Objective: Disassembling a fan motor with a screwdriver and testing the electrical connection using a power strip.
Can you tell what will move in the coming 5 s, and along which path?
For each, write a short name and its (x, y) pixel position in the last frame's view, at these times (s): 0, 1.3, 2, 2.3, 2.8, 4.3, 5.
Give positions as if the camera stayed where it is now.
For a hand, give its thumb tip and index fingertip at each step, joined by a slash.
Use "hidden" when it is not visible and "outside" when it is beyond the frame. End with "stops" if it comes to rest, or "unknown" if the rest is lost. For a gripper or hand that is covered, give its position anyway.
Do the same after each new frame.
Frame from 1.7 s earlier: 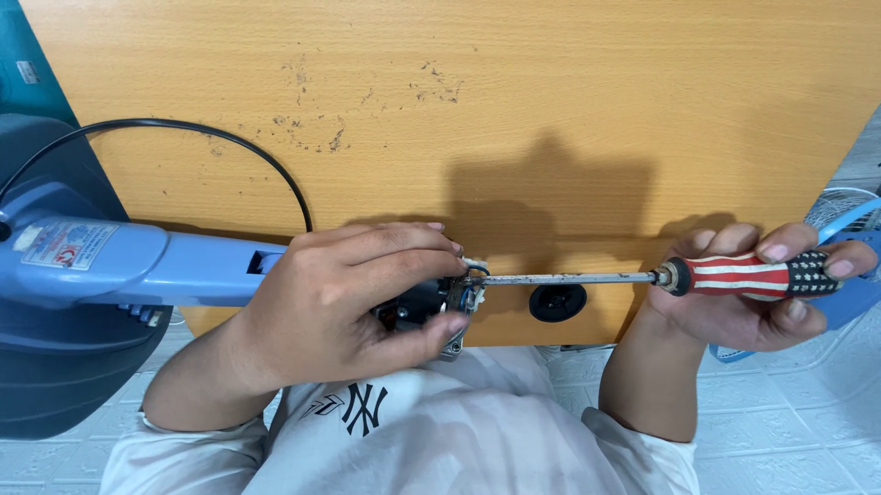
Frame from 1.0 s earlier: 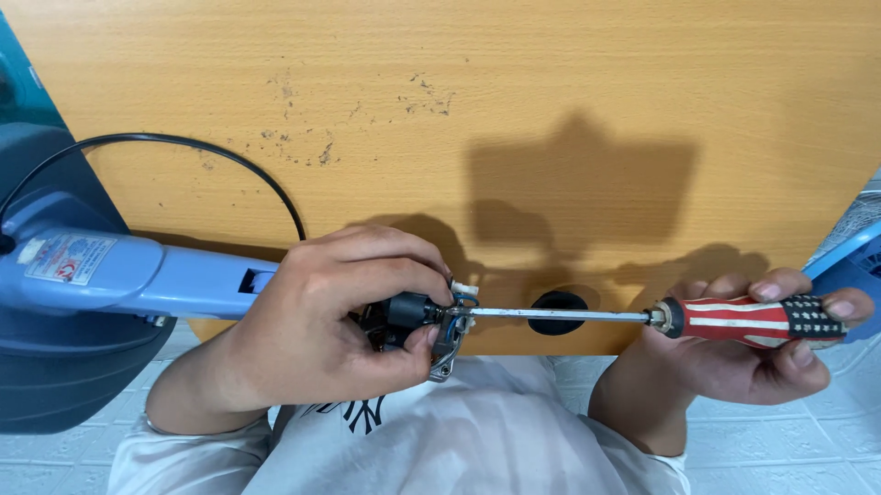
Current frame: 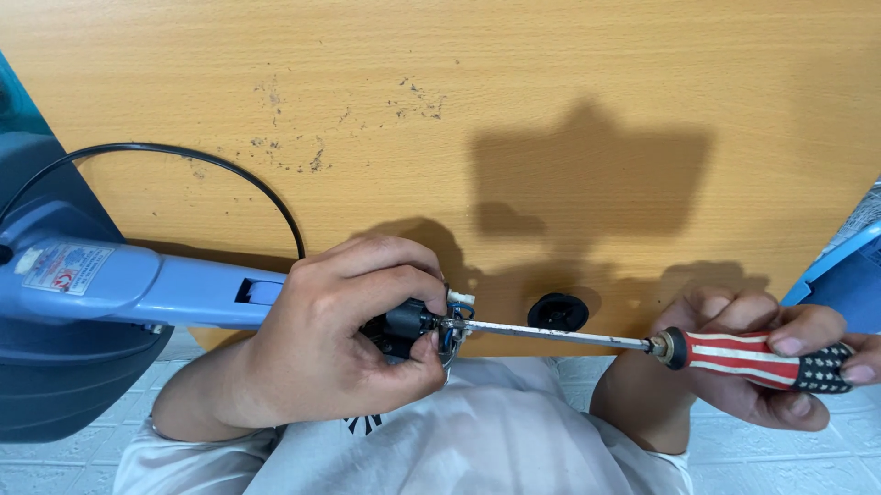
screwdriver with stars-and-stripes handle: (663, 346) (653, 335) (654, 312) (655, 307) (662, 318) (675, 267) (664, 270)
blue fan body with exposed motor: (165, 286) (161, 286) (137, 300) stops
left hand: (428, 350)/(437, 315) (450, 370)/(448, 295) (435, 347)/(435, 289) (433, 342)/(422, 292) (429, 329)/(421, 281) (422, 327)/(427, 268) (433, 313)/(434, 260)
right hand: (803, 403)/(851, 376) (781, 402)/(850, 342) (775, 383)/(866, 335) (794, 380)/(849, 322) (803, 407)/outside (812, 329)/outside (816, 341)/(860, 286)

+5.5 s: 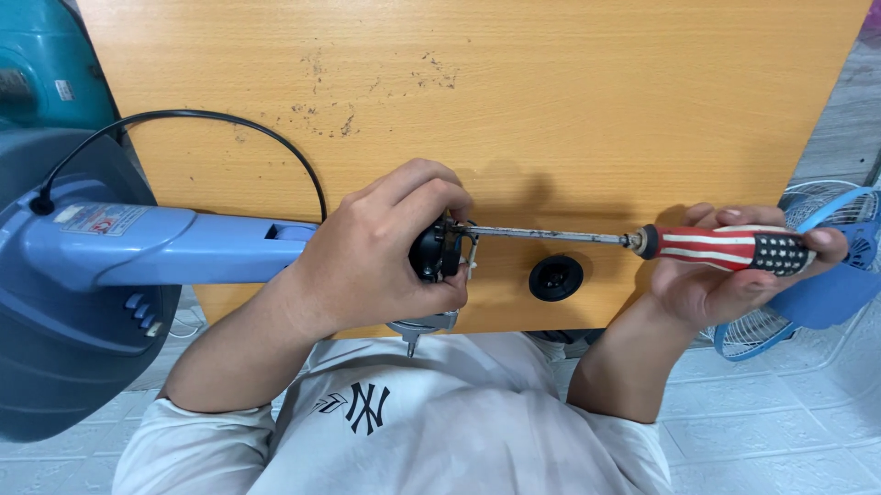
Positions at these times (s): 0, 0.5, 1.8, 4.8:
screwdriver with stars-and-stripes handle: (643, 242) (641, 236) (753, 138) (647, 452)
blue fan body with exposed motor: (193, 247) (192, 247) (146, 259) outside
left hand: (453, 267)/(463, 211) (454, 270)/(467, 214) (327, 271)/(347, 203) unknown
right hand: (759, 281)/(815, 242) (773, 271)/(792, 226) (803, 205)/(827, 187) unknown

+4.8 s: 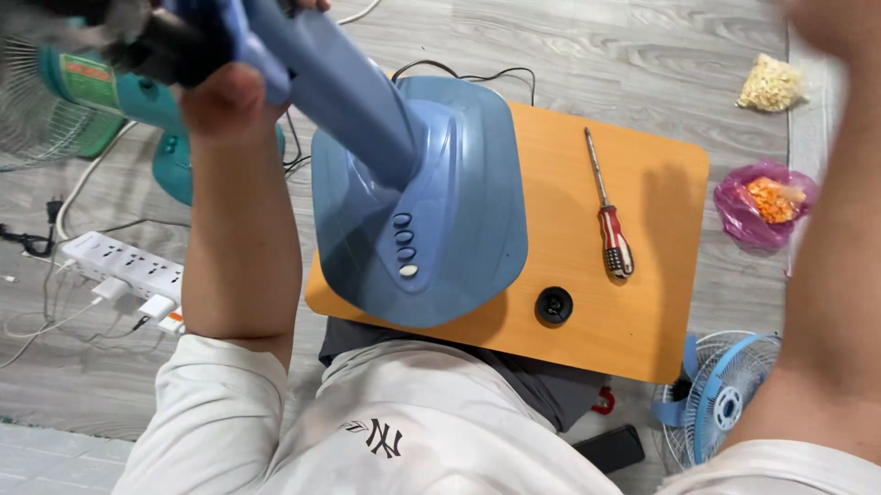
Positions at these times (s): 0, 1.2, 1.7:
blue fan body with exposed motor: (374, 138) (436, 145) (447, 149)
left hand: (265, 96)/(224, 14) (427, 51)/outside (482, 73)/(420, 3)

